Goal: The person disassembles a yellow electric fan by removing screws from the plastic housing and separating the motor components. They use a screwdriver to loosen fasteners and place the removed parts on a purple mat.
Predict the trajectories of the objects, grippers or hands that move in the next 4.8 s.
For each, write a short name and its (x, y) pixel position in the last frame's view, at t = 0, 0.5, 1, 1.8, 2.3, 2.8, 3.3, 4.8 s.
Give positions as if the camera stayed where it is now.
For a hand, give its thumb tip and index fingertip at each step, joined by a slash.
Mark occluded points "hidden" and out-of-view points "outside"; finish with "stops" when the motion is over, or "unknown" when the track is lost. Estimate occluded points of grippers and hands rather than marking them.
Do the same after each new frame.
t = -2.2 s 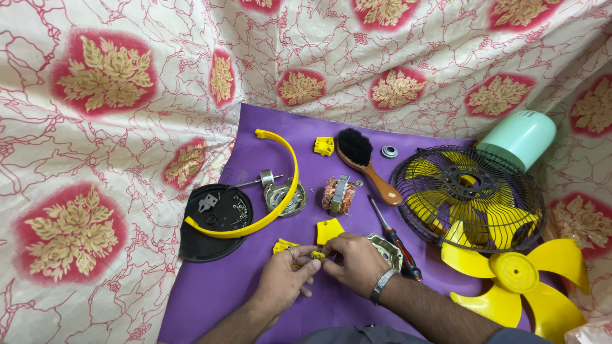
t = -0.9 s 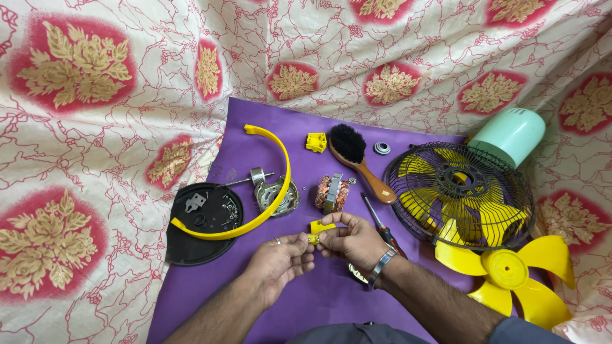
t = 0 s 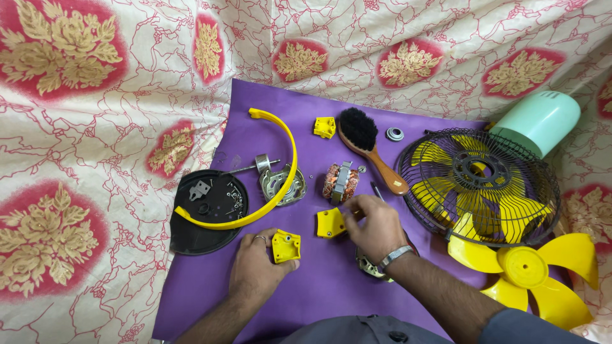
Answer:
yellow plastic housing half: (330, 223) (318, 222) (320, 239) (325, 245) stops
curved yellow plastic handle: (289, 183) (289, 183) (289, 183) (289, 183) (294, 177) (281, 166) (283, 173) (283, 173)
copper-wound motor stator: (340, 183) (340, 183) (340, 183) (340, 183) (340, 183) (346, 176) (345, 180) (359, 189)
left hand: (295, 265)/(276, 233) (294, 265)/(274, 239) (256, 225)/(245, 205) (270, 238)/(263, 219) (278, 201)/(267, 196) (260, 194)/(253, 190) (287, 210)/(278, 197) (269, 169)/(264, 147)
right hand: (347, 218)/(348, 205) (311, 239)/(322, 212) (327, 235)/(329, 227) (385, 220)/(391, 206) (372, 210)/(375, 195) (332, 199)/(363, 152) (341, 205)/(357, 161) (353, 212)/(370, 164)

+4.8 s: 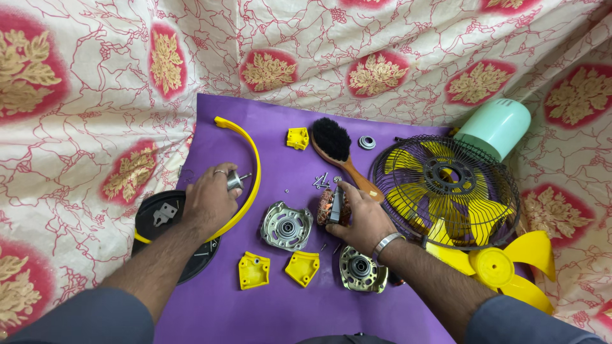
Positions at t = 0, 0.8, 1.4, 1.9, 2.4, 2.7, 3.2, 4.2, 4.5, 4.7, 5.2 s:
metal rotor with shaft: (232, 181) (258, 243) (268, 233) (278, 234) (276, 235) (280, 232) (271, 208) (245, 225) (240, 246) (254, 246) (259, 248)
metal motor end cover: (286, 227) (286, 222) (320, 210) (326, 220) (314, 229) (303, 238) (332, 238) (297, 245) (292, 238) stops
left hand: (239, 190)/(233, 167) (253, 237)/(262, 234) (286, 237)/(282, 229) (294, 250)/(286, 224) (300, 241)/(297, 227) (305, 238)/(301, 228) (260, 197)/(281, 206) (242, 210)/(247, 212) (263, 230)/(247, 219) (279, 238)/(268, 229) (280, 227)/(274, 229)
right hand: (329, 230)/(343, 180) (297, 250)/(295, 240) (348, 200)/(337, 205) (337, 211)/(328, 212) (327, 217)/(321, 217) (321, 220)/(301, 238) (355, 208)/(312, 224) (319, 228)/(307, 235) (325, 223)/(328, 230) (338, 225)/(369, 197) (334, 226)/(349, 181)

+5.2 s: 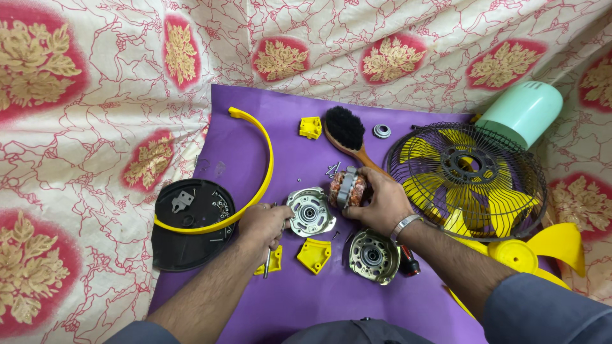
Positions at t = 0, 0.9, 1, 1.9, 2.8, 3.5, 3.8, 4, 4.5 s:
copper-wound motor stator: (347, 189) (302, 208) stops
metal rotor with shaft: (270, 234) (265, 238) (266, 238) (267, 235) (268, 232) (275, 226) (277, 217) hidden hidden
perforated metal motor end cover: (373, 256) (373, 256) (373, 256) (373, 256) (373, 256) (366, 225) (353, 217) (332, 219) (347, 248)
left hand: (290, 214)/(285, 216) (286, 224)/(285, 217) (287, 224)/(286, 216) (285, 219)/(283, 213) (287, 215)/(279, 210) (294, 231)/(272, 215) (291, 225)/(273, 196) (335, 252)/(317, 190) (305, 253)/(285, 213)
right hand: (345, 213)/(360, 168) (315, 230)/(300, 189) (314, 229)/(299, 190) (318, 232)/(294, 188) (358, 253)/(357, 200) (363, 213)/(360, 194) (370, 195)/(339, 199) (351, 195)/(322, 201) (360, 239)/(353, 243)

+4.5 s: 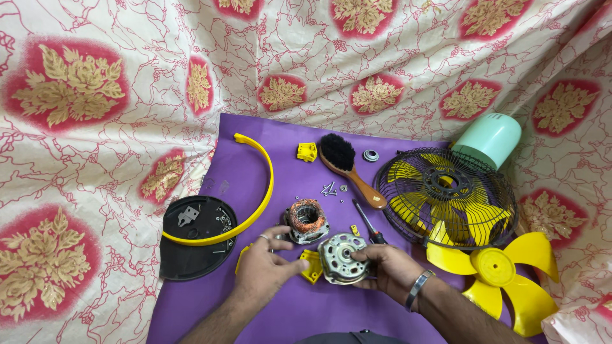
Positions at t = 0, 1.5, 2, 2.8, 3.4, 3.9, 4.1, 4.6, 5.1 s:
metal rotor with shaft: hidden (329, 228) (306, 210) (302, 214) (303, 216) (303, 215) (309, 210) stops
metal motor end cover: (307, 230) (307, 230) (304, 232) (297, 229) (294, 229) (298, 229) (307, 229) (311, 238) (311, 238)
perforated metal motor end cover: (344, 258) (353, 273) (353, 273) (353, 273) (353, 273) (353, 273) (353, 273) (351, 258) (329, 226)
left hand: (305, 264)/(287, 228) (321, 222)/(330, 240) (307, 251)/(281, 205) (308, 245)/(291, 211) (308, 245)/(294, 210) (309, 245)/(293, 211) (308, 244)/(292, 210) (303, 244)/(284, 208) (328, 227)/(329, 221)
right hand: (356, 253)/(350, 257) (330, 237)/(331, 224) (312, 208)/(313, 206) (308, 216)/(307, 214) (314, 217)/(311, 215) (307, 225)/(306, 210) (331, 239)/(343, 212) (345, 283)/(353, 233) (320, 257)/(347, 189)

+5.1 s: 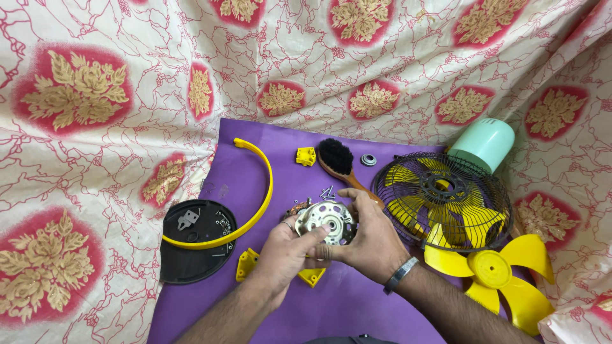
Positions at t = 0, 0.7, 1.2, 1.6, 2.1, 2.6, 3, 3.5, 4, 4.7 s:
copper-wound motor stator: (296, 210) hidden hidden hidden hidden hidden (309, 233) stops
perforated metal motor end cover: (326, 225) (312, 202) (312, 204) (310, 212) (308, 217) (307, 220) (308, 220) (309, 221) stops
left hand: (325, 225)/(327, 220) (316, 230)/(300, 186) (315, 231)/(300, 193) (313, 239)/(298, 202) (308, 244)/(290, 206) (299, 252)/(288, 210) (298, 250)/(290, 212) (301, 245)/(292, 210) (304, 246)/(289, 208) (303, 217)/(288, 216)
right hand: (318, 255)/(343, 190) (319, 225)/(329, 186) (319, 225)/(329, 188) (318, 236)/(327, 197) (317, 241)/(328, 203) (318, 238)/(326, 204) (330, 237)/(335, 212) (332, 235)/(331, 232) (333, 230)/(331, 232) (335, 229)/(334, 230)

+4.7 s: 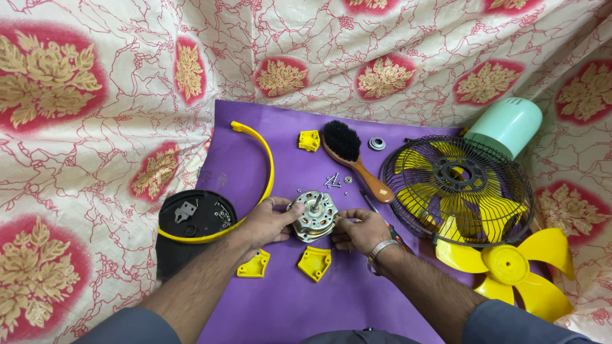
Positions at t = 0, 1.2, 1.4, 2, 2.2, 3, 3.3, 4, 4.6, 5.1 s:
copper-wound motor stator: (315, 226) (309, 211) (309, 212) (303, 208) (305, 209) (308, 211) (306, 211) (313, 204) (307, 209) (300, 208)
metal rotor with shaft: (317, 204) (336, 220) (340, 212) (335, 212) (338, 214) (336, 217) (331, 214) (341, 198) hidden hidden
metal motor end cover: (313, 234) (320, 212) (321, 210) (315, 208) (318, 211) (319, 211) (317, 211) (324, 199) (317, 205) (313, 210)
perforated metal motor end cover: (315, 210) (297, 209) (298, 213) (294, 211) (296, 212) (298, 212) (294, 213) (301, 206) (296, 211) (291, 213)
left hand: (304, 208)/(288, 204) (325, 231)/(289, 210) (325, 229)/(287, 203) (320, 231)/(297, 188) (320, 231)/(297, 187) (323, 235)/(291, 193) (322, 234)/(290, 192) (327, 225)/(296, 185) (322, 233)/(294, 192) (310, 221)/(288, 195)
right hand: (338, 219)/(337, 219) (329, 222)/(345, 206) (332, 215)/(343, 201) (371, 236)/(372, 228) (383, 233)/(379, 228) (364, 207)/(363, 199) (341, 187)/(340, 180) (348, 173)/(344, 171) (326, 212)/(326, 211) (325, 213)/(323, 215)

